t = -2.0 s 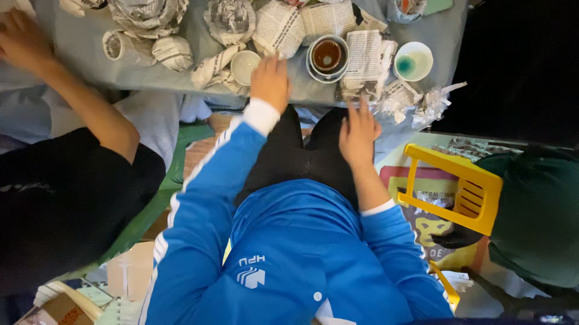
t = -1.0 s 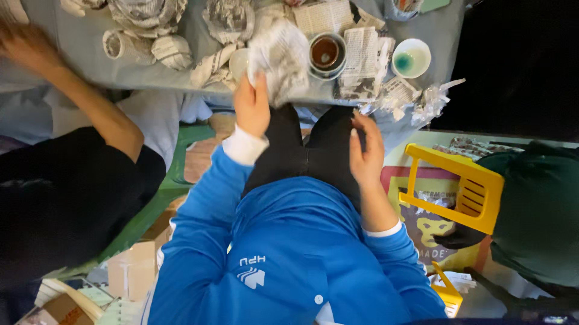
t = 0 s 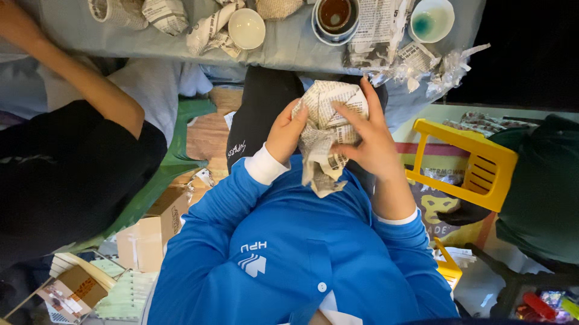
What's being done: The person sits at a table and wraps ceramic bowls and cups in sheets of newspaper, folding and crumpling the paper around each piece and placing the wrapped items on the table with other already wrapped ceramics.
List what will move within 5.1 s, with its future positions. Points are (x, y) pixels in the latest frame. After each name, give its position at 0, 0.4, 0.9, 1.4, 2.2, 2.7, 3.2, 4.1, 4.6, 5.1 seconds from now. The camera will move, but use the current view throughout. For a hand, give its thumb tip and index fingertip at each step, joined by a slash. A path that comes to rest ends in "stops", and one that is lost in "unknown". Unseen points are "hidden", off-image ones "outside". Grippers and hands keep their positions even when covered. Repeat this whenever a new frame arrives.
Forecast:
off-white newspaper wrapping: (329, 122) (333, 126) (337, 110) (335, 111) (301, 97) (324, 115) (329, 122) (321, 100) (284, 76) (305, 100)
blue floral saucer: hidden hidden hidden (334, 135) (437, 18) (434, 27) stops
left hand: (305, 109)/(318, 101) (305, 107)/(320, 102) (284, 94)/(300, 88) (281, 99)/(298, 92) (255, 102)/(261, 89) (270, 94)/(291, 89) (308, 130)/(302, 94) (290, 84)/(286, 68) (252, 79)/(255, 69) (268, 88)/(273, 84)
right hand: (337, 146)/(337, 108) (352, 124)/(357, 118) (420, 114)/(414, 106) (339, 119)/(339, 104) (448, 19)/(453, 18) (392, 81)/(410, 48) (370, 105)/(370, 93) (354, 147)/(393, 74) (313, 113)/(322, 92) (383, 151)/(374, 117)

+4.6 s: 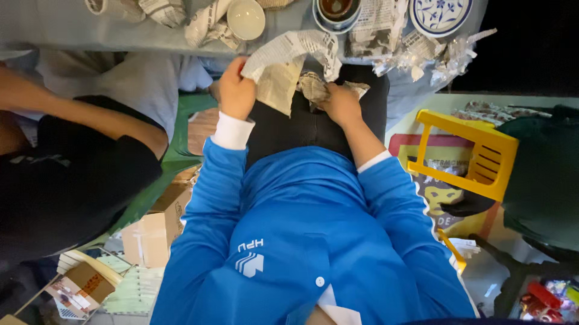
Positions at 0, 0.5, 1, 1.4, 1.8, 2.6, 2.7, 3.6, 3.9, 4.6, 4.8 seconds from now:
off-white newspaper wrapping: (285, 68) (307, 91) (332, 114) (331, 112) (326, 82) (358, 108) (353, 111) (348, 86) (342, 83) (325, 74) (341, 69)
left hand: (253, 72)/(255, 61) (269, 80)/(274, 76) (296, 102)/(309, 86) (293, 97)/(309, 85) (304, 97)/(308, 74) (321, 122)/(336, 109) (323, 125)/(339, 110) (324, 140)/(334, 96) (332, 129)/(329, 86) (336, 139)/(350, 106) (321, 115)/(324, 88)
right hand: (315, 105)/(324, 84) (387, 142)/(378, 108) (358, 138)/(374, 80) (378, 91)/(390, 73) (371, 135)/(369, 114) (384, 89)/(423, 80) (376, 94)/(399, 83) (345, 119)/(351, 88) (349, 108)/(356, 73) (341, 109)/(350, 67) (318, 125)/(334, 82)

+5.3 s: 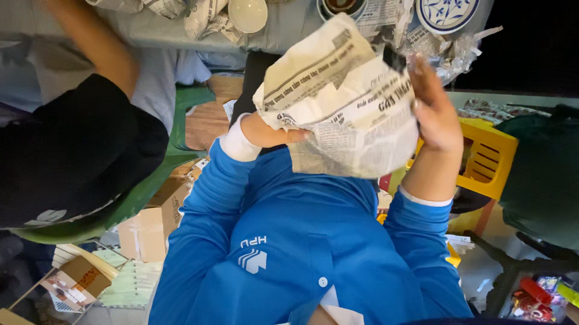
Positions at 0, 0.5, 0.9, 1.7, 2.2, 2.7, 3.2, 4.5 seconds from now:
off-white newspaper wrapping: (339, 104) (349, 125) (362, 101) (359, 91) (339, 116) (337, 98) (342, 106) (343, 106)
left hand: (306, 132)/(307, 82) (312, 143)/(332, 98) (322, 117)/(329, 91) (295, 108)/(314, 103) (303, 130)/(308, 124) (310, 98)/(297, 111) (310, 93)/(302, 89) (297, 101)/(298, 98)
right hand: (410, 105)/(419, 64) (397, 112)/(408, 94) (434, 70)/(444, 66) (393, 117)/(399, 112) (375, 136)/(372, 130) (367, 109)/(370, 117) (370, 111)/(378, 123) (393, 98)/(384, 92)

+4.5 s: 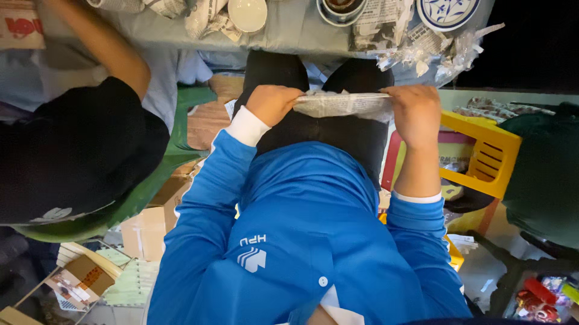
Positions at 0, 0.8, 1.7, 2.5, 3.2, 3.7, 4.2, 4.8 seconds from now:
off-white newspaper wrapping: (344, 105) (359, 94) (345, 134) (332, 128) (342, 125) (425, 52) (402, 4) (379, 1)
stacked cups with brown interior: (341, 6) (341, 6) (341, 6) (341, 6) (341, 6) (341, 6) outside outside
left hand: (298, 100)/(298, 97) (322, 107)/(319, 55) (300, 117)/(306, 122) (331, 124)/(320, 120) (315, 117)/(318, 109) (327, 57)/(322, 23) (344, 26)/outside (333, 16)/outside
right hand: (393, 96)/(384, 91) (381, 106)/(381, 86) (391, 111)/(385, 101) (340, 121)/(336, 109) (370, 117)/(368, 111) (423, 84)/(417, 86) (389, 21)/(399, 11) (358, 15)/(372, 28)

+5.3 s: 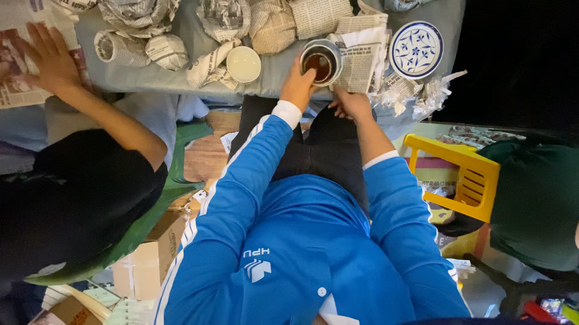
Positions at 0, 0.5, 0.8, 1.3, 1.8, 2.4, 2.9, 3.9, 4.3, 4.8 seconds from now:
yellowed newspaper wrapping with color photo: (272, 27) (272, 27) (272, 27) (275, 18) (267, 6) (298, 77) (339, 140) (336, 140) (333, 145) (391, 118)
plain white saucer: hidden hidden hidden hidden hidden hidden hidden hidden (321, 144) (277, 61)
left hand: (321, 72)/(318, 53) (320, 98)/(319, 58) (296, 49)/(288, 24) (285, 30)/outside (260, 3)/outside (263, 73)/(264, 73) (325, 139)/(315, 117) (312, 166)/(298, 165) (332, 159)/(329, 140) (274, 63)/(254, 32)
right hand: (325, 79)/(325, 104) (332, 109)/(331, 126) (332, 120)/(327, 128) (326, 139)/(321, 137) (326, 138)/(320, 136) (358, 132)/(363, 110) (354, 142)/(352, 128) (389, 145)/(382, 137) (387, 139)/(374, 134) (448, 137)/(439, 118)

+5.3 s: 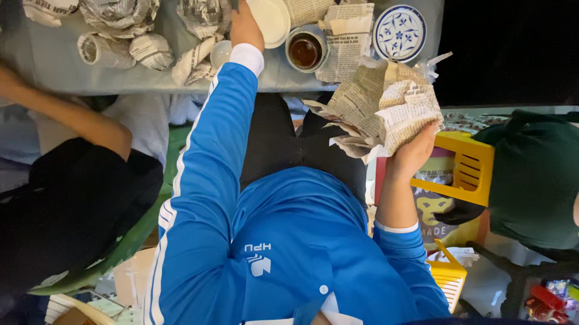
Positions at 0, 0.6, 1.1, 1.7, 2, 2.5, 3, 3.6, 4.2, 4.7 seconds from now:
yellowed newspaper wrapping with color photo: (382, 108) (377, 107) (354, 159) (312, 125) (310, 119) (322, 106) (310, 108) (316, 128) (326, 100) (335, 102)
plain white saucer: (269, 20) (257, 22) (255, 43) stops
left hand: outside (258, 11)/outside (327, 124)/(348, 95) (291, 100)/(290, 94) (274, 100)/(279, 96) (288, 109)/(292, 100) (269, 103)/(273, 98) (272, 115)/(278, 107) (237, 84)/(248, 78) (260, 94)/(280, 91)
right hand: (435, 126)/(428, 108) (425, 122)/(418, 99) (389, 110)/(371, 104) (349, 142)/(350, 114) (361, 121)/(359, 104) (339, 126)/(357, 100) (359, 128)/(361, 122) (365, 94)/(364, 78) (424, 124)/(410, 113) (347, 143)/(357, 120)

